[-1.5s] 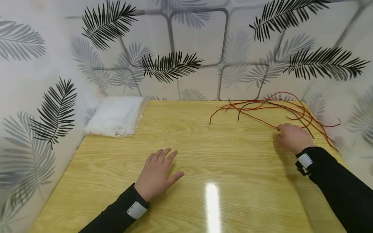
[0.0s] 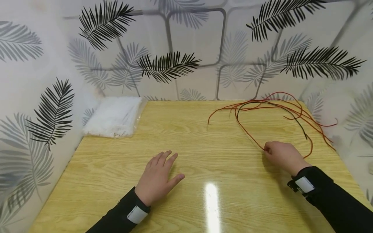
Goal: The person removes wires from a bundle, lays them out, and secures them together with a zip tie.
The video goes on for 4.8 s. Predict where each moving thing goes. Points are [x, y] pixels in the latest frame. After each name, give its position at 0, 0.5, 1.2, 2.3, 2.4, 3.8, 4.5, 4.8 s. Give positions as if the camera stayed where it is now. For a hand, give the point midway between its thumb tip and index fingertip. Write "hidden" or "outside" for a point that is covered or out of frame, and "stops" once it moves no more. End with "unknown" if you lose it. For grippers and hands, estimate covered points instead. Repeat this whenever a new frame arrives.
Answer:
red wire: [266, 151] [257, 170] [224, 186] [206, 188] [206, 189] [212, 172] stops
left hand: [182, 160] [183, 161] [191, 170] [190, 172] [189, 170] [161, 167] [154, 165] [153, 164]
right hand: [258, 150] [249, 167] [221, 182] [231, 168] [238, 167] [259, 169] [267, 169] [270, 168]

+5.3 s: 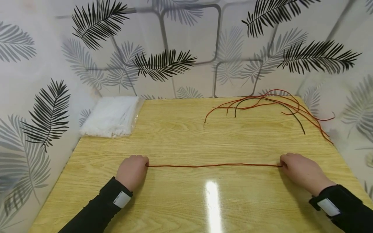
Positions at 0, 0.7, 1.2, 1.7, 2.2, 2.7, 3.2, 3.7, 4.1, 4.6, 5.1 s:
red wire: [214, 165] [215, 164] [215, 165] [215, 165] [215, 166] [215, 169] [215, 167] [216, 158] stops
left hand: [151, 162] [150, 159] [149, 159] [149, 159] [149, 159] [148, 161] [148, 161] [150, 163] [153, 164] [157, 164] [158, 162]
right hand: [274, 164] [277, 162] [276, 163] [275, 163] [276, 165] [276, 167] [277, 168] [276, 170] [276, 171] [272, 170] [267, 166]

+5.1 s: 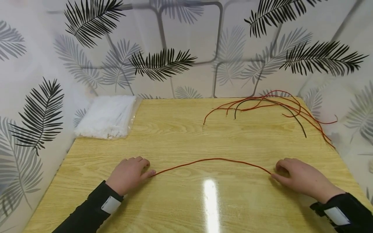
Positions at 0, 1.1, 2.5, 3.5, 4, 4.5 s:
red wire: [270, 100] [270, 100] [264, 99] [249, 135] [239, 153] [228, 165]
left hand: [156, 165] [155, 166] [155, 169] [165, 173] [177, 174] [199, 166]
right hand: [267, 170] [262, 122] [252, 111] [239, 137] [229, 155] [221, 164]

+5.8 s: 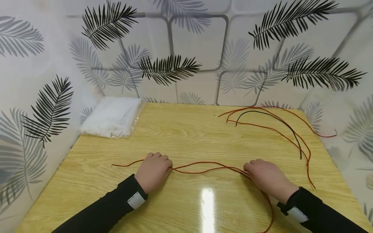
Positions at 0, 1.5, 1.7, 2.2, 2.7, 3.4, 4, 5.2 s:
red wire: [214, 162] [212, 167] [212, 180] [212, 180] [212, 181] [213, 180] [213, 178] [212, 182]
red wire: [216, 168] [208, 173] [208, 180] [208, 181] [207, 181] [208, 179] [209, 178] [208, 183]
left hand: [174, 166] [149, 167] [147, 167] stops
right hand: [241, 169] [259, 185] [263, 184] [273, 187] [275, 186] [281, 186] [277, 183] [275, 191]

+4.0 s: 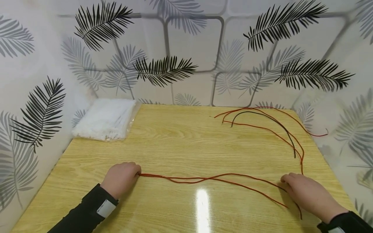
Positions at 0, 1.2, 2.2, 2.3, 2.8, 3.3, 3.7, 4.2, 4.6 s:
left hand: [143, 171] [142, 171] [145, 171] [146, 171] [149, 173] [154, 170] stops
right hand: [273, 181] [271, 189] [271, 189] [271, 189] [268, 189] [264, 164] [267, 142] [274, 139] [277, 141]

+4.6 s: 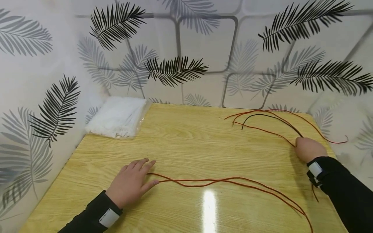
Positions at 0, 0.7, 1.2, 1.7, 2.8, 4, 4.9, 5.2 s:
red wire: [219, 181] [219, 181] [219, 181] [217, 180] [219, 179] [220, 188] stops
red wire: [296, 146] [271, 157] [231, 163] [208, 166] [207, 165] [205, 185] [207, 182] [207, 182]
left hand: [161, 167] [164, 168] [168, 170] [172, 178] [168, 179] [165, 175] [165, 171] [165, 170]
right hand: [290, 146] [266, 156] [231, 162] [222, 166] [259, 192] [279, 198] [282, 199] [284, 199]

